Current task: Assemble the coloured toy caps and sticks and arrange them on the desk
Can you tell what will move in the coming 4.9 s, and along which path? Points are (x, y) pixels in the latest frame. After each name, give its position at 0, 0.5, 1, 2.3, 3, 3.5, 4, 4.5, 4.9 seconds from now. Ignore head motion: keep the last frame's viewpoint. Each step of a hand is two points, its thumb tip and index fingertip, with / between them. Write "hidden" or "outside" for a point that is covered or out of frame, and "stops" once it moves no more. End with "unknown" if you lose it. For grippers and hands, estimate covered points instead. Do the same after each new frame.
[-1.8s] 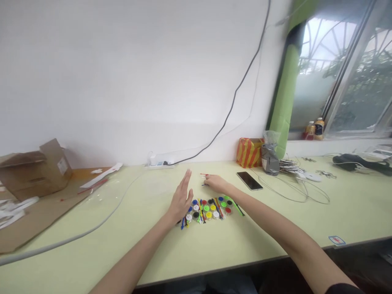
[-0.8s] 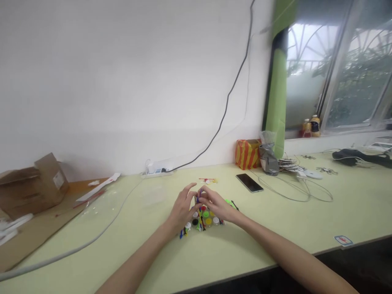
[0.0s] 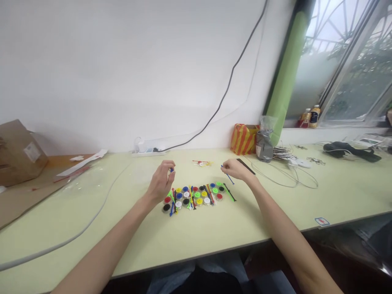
blue toy cap: (171, 170) (174, 171) (174, 172) (189, 177) (191, 178) (191, 178) (192, 178) (193, 182) (193, 183)
blue toy stick: (229, 177) (231, 191) (231, 193) (226, 191) stops
left hand: (173, 172)/(174, 171) (175, 172)/(176, 172) (176, 173)/(177, 173) (189, 180)/(190, 175) (191, 182)/(193, 177) (191, 182)/(193, 177) (192, 182)/(193, 177) (196, 187)/(192, 184) (196, 189)/(192, 185)
right hand: (223, 171)/(228, 175) (225, 184)/(232, 188) (225, 186)/(231, 190) (226, 192)/(227, 191) (227, 193)/(227, 191) (230, 190)/(229, 189) (229, 185)/(227, 184) (208, 176)/(210, 178) (194, 185)/(192, 182)

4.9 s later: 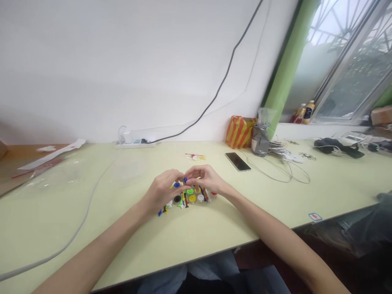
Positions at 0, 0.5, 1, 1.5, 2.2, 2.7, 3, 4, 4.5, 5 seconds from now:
blue toy cap: (185, 180) (193, 179) (222, 188) stops
yellow toy cap: (202, 157) (202, 157) (202, 157) (202, 157) (202, 158) (187, 165) (180, 181) (183, 173) (184, 176) (186, 176)
yellow toy stick: (198, 158) (198, 158) (198, 158) (198, 158) (198, 158) (183, 161) (183, 183) (183, 184) (186, 181) (190, 175)
left hand: (189, 186)/(185, 182) (189, 185)/(187, 175) (181, 180)/(187, 173) (180, 180)/(187, 173) (179, 179)/(185, 172) (183, 179)/(180, 173) (185, 186)/(183, 175) (185, 177)/(186, 176) (185, 180)/(190, 175) (187, 182)/(189, 178)
right hand: (186, 182)/(184, 179) (193, 181)/(195, 179) (224, 193)/(224, 190) (213, 172)/(219, 176) (204, 159)/(202, 158) (188, 169)/(192, 169) (181, 187)/(187, 187) (187, 180)/(187, 179) (186, 174)/(191, 168) (187, 179)/(192, 177)

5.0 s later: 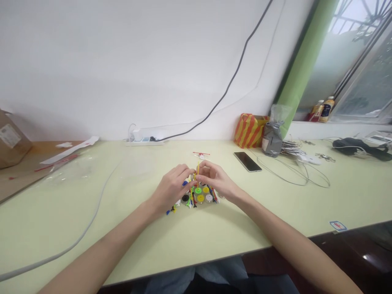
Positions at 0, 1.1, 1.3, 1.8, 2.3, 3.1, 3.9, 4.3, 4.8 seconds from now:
yellow toy cap: (195, 174) (192, 179) (193, 179) (198, 182) (196, 177) (239, 174) (233, 177) stops
yellow toy stick: (198, 173) (204, 176) (218, 160) (233, 185) (233, 188) stops
white toy cap: (201, 157) (201, 157) (201, 157) (201, 157) (201, 157) (201, 157) (201, 157) (201, 157) (190, 161)
left hand: (195, 181)/(197, 177) (194, 179)/(193, 183) (196, 181)/(193, 183) (198, 184)/(199, 185) (199, 182)/(197, 179) (190, 177)/(195, 172) (190, 180)/(197, 167) (189, 180)/(197, 167) (183, 178)/(191, 165)
right hand: (196, 178)/(200, 176) (201, 178)/(205, 180) (219, 164)/(222, 169) (231, 179)/(239, 186) (210, 171)/(210, 175) (240, 174)/(239, 175) (236, 174)/(233, 177) (231, 160)/(226, 157) (195, 160)/(194, 160)

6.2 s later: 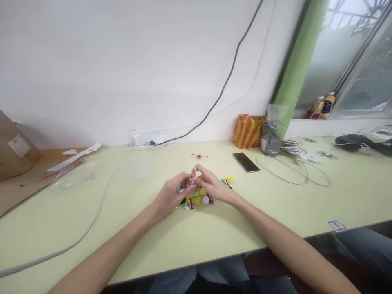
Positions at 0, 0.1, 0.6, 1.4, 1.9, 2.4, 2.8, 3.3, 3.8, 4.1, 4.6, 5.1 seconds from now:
white toy cap: (192, 180) (192, 182) (192, 184) (193, 188) (194, 183) (240, 181) (236, 183) stops
white toy stick: (194, 176) (194, 183) (226, 174) (235, 191) stops
red toy cap: (199, 156) (199, 156) (199, 156) (199, 156) (199, 156) (199, 156) (199, 156) (199, 156) (199, 156) (194, 160) (189, 173) (190, 176)
red toy stick: (198, 155) (198, 155) (198, 155) (198, 155) (198, 155) (198, 155) (198, 155) (198, 155) (198, 155) (191, 161) (189, 171) (208, 202)
left hand: (193, 184)/(195, 183) (193, 185)/(193, 186) (193, 186)/(194, 184) (198, 194)/(190, 191) (197, 191)/(191, 181) (188, 182)/(191, 172) (188, 182)/(191, 172) (188, 183)/(192, 173) (186, 183)/(191, 173) (183, 181)/(189, 173) (192, 185)/(193, 182) (194, 193)/(193, 199)
right hand: (191, 178)/(194, 179) (193, 179)/(195, 181) (222, 170)/(229, 175) (201, 182)/(203, 185) (195, 182)/(196, 181) (241, 185)/(242, 182) (239, 185)/(240, 182) (239, 191)/(236, 183) (215, 159)/(210, 155) (195, 160)/(195, 160) (186, 177)/(191, 180) (202, 199)/(208, 197)

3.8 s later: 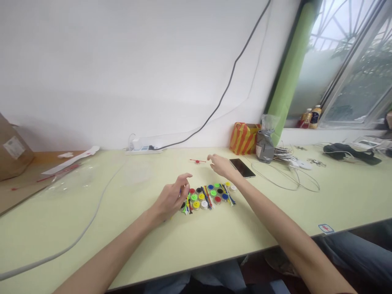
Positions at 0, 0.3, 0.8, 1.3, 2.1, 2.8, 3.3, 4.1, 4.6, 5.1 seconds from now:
red toy cap: (197, 162) (193, 165) (189, 177) (191, 181) (192, 185) (193, 188) (193, 186) (214, 172) (241, 195) (237, 195)
red toy stick: (196, 161) (189, 166) (189, 176) (212, 204) (229, 192) (229, 194) (229, 195) stops
left hand: (187, 187)/(192, 177) (184, 185)/(189, 178) (193, 188)/(193, 186) (194, 196)/(193, 202) (191, 188)/(192, 186) (191, 189)/(193, 190) (190, 186)/(192, 180) (191, 189)/(196, 181) (192, 191)/(200, 184) (192, 191)/(199, 182)
right hand: (213, 165)/(209, 161) (194, 165)/(194, 165) (188, 181)/(192, 184) (203, 201)/(209, 200) (224, 183)/(231, 191) (222, 183)/(231, 190) (193, 191)/(190, 191) (215, 171)/(214, 174) (244, 197)/(242, 197) (236, 182)/(231, 182)

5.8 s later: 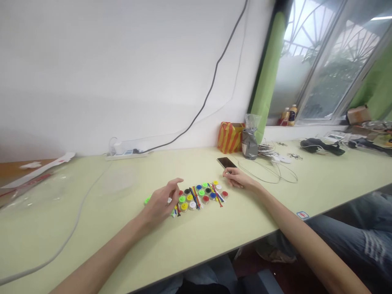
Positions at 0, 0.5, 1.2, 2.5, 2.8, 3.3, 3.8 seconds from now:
left hand: (176, 192)/(183, 182) (144, 179)/(150, 168) (150, 186)/(155, 166) (141, 184)/(139, 176) unknown
right hand: (223, 176)/(223, 178) (232, 172)/(227, 170) (232, 173)/(227, 175) (199, 172)/(197, 154) (187, 181)/(180, 163) (153, 200)/(153, 204) (157, 205)/(155, 207)

